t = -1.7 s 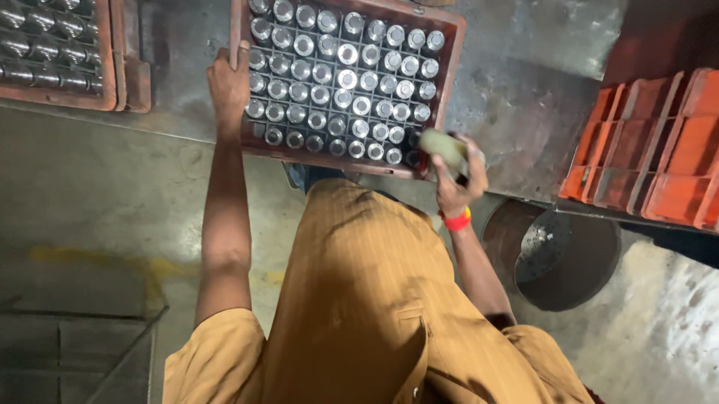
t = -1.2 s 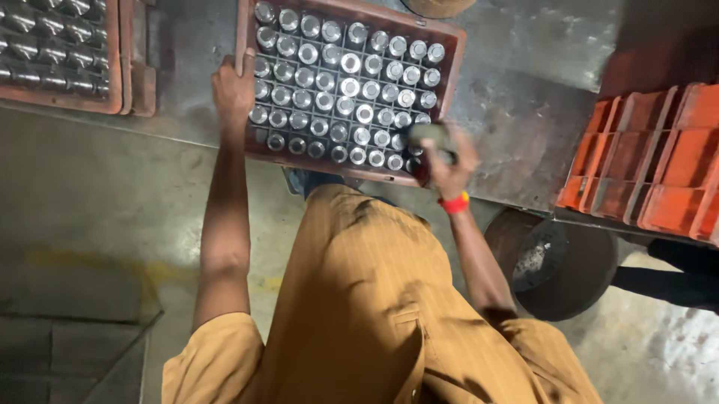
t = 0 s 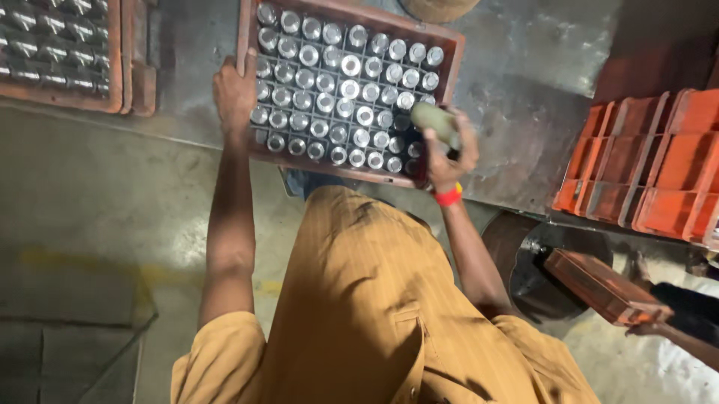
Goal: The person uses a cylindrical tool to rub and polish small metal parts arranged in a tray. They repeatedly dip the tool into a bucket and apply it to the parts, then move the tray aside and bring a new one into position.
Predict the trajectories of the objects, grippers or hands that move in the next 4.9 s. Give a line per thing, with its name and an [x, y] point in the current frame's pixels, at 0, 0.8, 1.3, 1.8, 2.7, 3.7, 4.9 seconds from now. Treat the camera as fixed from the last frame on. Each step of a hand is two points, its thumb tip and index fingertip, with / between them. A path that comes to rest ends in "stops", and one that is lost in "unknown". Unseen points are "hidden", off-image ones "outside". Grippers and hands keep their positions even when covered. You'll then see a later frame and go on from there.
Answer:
pale cylindrical tool: [435, 121] [456, 81] [433, 74] [431, 48] [390, 38] [412, 77] [399, 136]
left hand: [253, 51]/[240, 66] [253, 52]/[243, 66] [253, 53]/[241, 66] [253, 53]/[241, 66] [257, 55]/[246, 68] [259, 53]/[238, 57] [255, 49]/[229, 48]
right hand: [421, 131]/[440, 113] [443, 88]/[465, 68] [424, 74]/[439, 47] [435, 42]/[455, 20] [391, 31]/[407, 2] [399, 86]/[420, 58] [399, 137]/[410, 121]

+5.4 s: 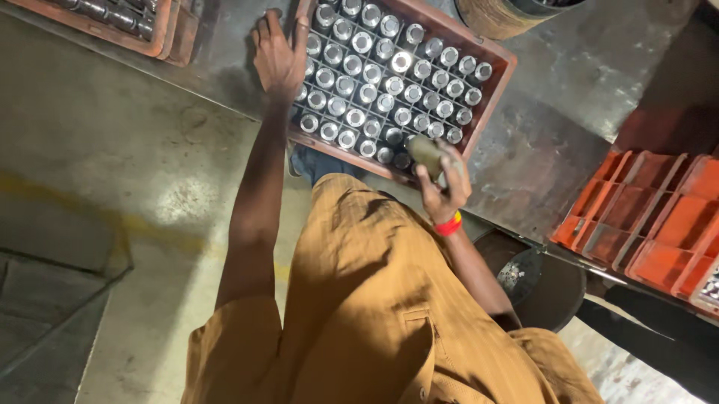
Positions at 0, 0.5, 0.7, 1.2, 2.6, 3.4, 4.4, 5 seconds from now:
pale cylindrical tool: [428, 155] [394, 146] [385, 132] [389, 123] [394, 75] [419, 41] [443, 32] outside
left hand: [304, 20]/[278, 15] [307, 22]/[279, 12] [307, 27]/[281, 18] [310, 30]/[291, 24] [294, 87]/[277, 73] [288, 82]/[274, 69] [290, 80]/[276, 67] [290, 77]/[282, 68]
right hand: [412, 167]/[426, 156] [379, 155]/[387, 139] [379, 136]/[389, 125] [372, 130]/[386, 121] [385, 81]/[397, 60] [398, 51]/[411, 37] [439, 26]/[459, 7] outside

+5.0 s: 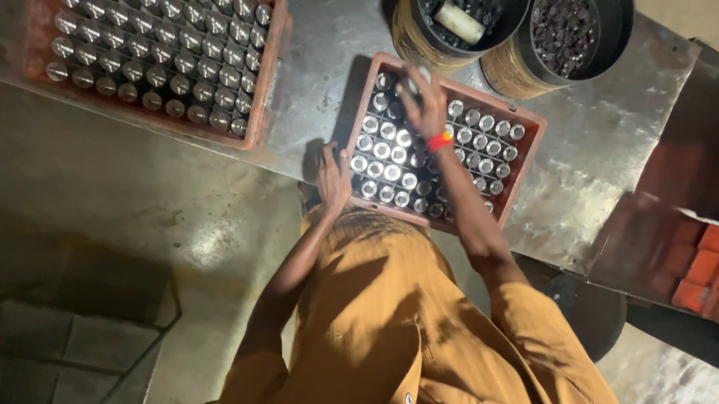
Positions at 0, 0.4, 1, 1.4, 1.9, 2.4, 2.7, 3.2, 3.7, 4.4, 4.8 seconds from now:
pale cylindrical tool: [415, 83] [437, 95] [427, 83] [438, 111] [427, 136] [414, 163] [391, 172] [379, 196] [405, 178] [381, 146] [399, 121]
right hand: [408, 82]/[421, 61] [422, 99]/[438, 82] [414, 86]/[428, 66] [421, 114]/[444, 96] [415, 138]/[433, 118] [407, 159]/[421, 143] [387, 179]/[395, 164] [377, 204]/[378, 192] [394, 190]/[407, 181] [378, 144]/[390, 128] [394, 121]/[408, 100]

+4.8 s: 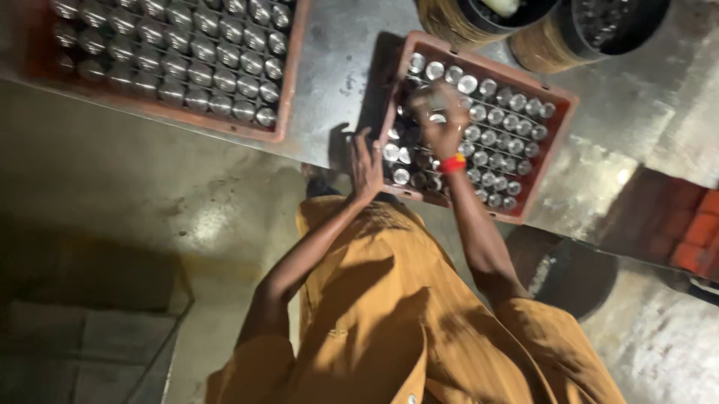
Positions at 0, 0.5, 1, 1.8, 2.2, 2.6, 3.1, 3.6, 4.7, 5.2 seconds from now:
pale cylindrical tool: [433, 101] [488, 66] [438, 64] [450, 103] [433, 194] [481, 190] [529, 106] [471, 102] [462, 130] [482, 148]
red tray of open-topped metal parts: [472, 129] [472, 130] [473, 132] [473, 132] [464, 134] [456, 133] [461, 130] [466, 132] [471, 131] [465, 130]
left hand: [376, 141]/[368, 129] [382, 148]/[369, 130] [386, 150]/[372, 130] [378, 145]/[366, 124] [364, 142]/[353, 127] [356, 140]/[340, 125] [356, 138]/[335, 126] [361, 139]/[347, 126] [368, 134]/[355, 118] [372, 135]/[353, 121]
right hand: [426, 102]/[443, 79] [470, 69]/[504, 52] [441, 56]/[460, 35] [437, 109]/[457, 88] [424, 201]/[431, 182] [466, 189]/[480, 180] [522, 110]/[552, 95] [460, 103]/[479, 86] [455, 130]/[476, 107] [480, 145]/[513, 124]

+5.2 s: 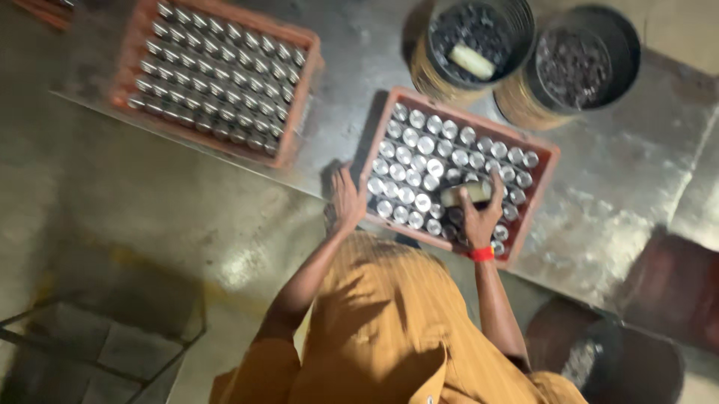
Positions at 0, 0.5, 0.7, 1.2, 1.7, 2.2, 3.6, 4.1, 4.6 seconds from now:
pale cylindrical tool: [466, 193] [455, 194] [473, 120] [560, 71] [547, 85] stops
red tray of open-topped metal parts: [452, 176] [455, 180] [449, 180] [442, 183] [446, 182] [480, 220] outside [712, 299] [714, 299]
left hand: [364, 175]/[351, 163] [473, 200]/[463, 190] [487, 126]/[470, 108] [563, 77]/[586, 50] [375, 141]/[358, 128] [406, 181]/[392, 177] [661, 271]/[626, 255] [642, 289]/[607, 267] [655, 290]/[634, 264]
right hand: [464, 189]/[493, 171] [533, 203]/[542, 197] [525, 210]/[541, 204] [510, 192]/[515, 196] [503, 197]/[502, 197] [540, 232]/[530, 231] outside outside [684, 345]/[661, 342]

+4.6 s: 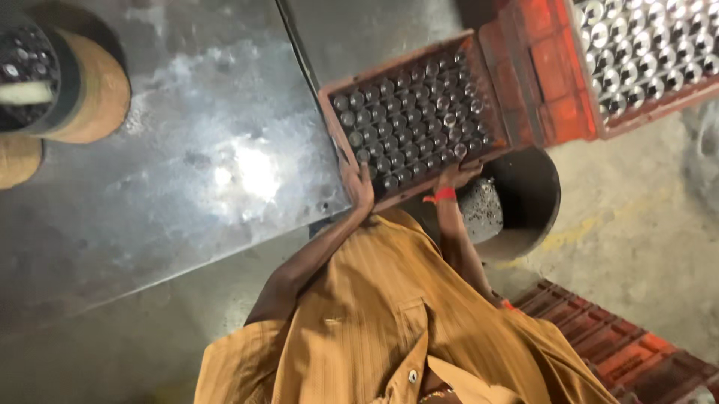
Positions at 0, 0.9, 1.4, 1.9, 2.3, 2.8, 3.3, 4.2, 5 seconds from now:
tape-wrapped bucket of black pieces: [17, 159] [17, 159] [17, 159] [17, 159] [17, 159] [131, 57] [134, 61] [57, 62] [13, 91]
tape-wrapped bucket of brownish pieces: [54, 81] [54, 81] [54, 81] [54, 81] [54, 81] outside [219, 19] [154, 3] [140, 63]
left hand: [366, 154]/[339, 142] [361, 149]/[344, 155] [260, 236]/[244, 236] [240, 333]/[237, 341] [174, 289]/[161, 288] [187, 130]/[137, 93] [203, 136]/[158, 98] [137, 129]/[75, 92] [90, 378]/[89, 377]
right hand: [442, 171]/[440, 176] [435, 174]/[451, 179] [305, 172]/[308, 135] [172, 190]/[151, 154] [194, 88]/[208, 37] [177, 40]/[192, 25] [236, 68]/[247, 66] [162, 58]/[162, 36] outside

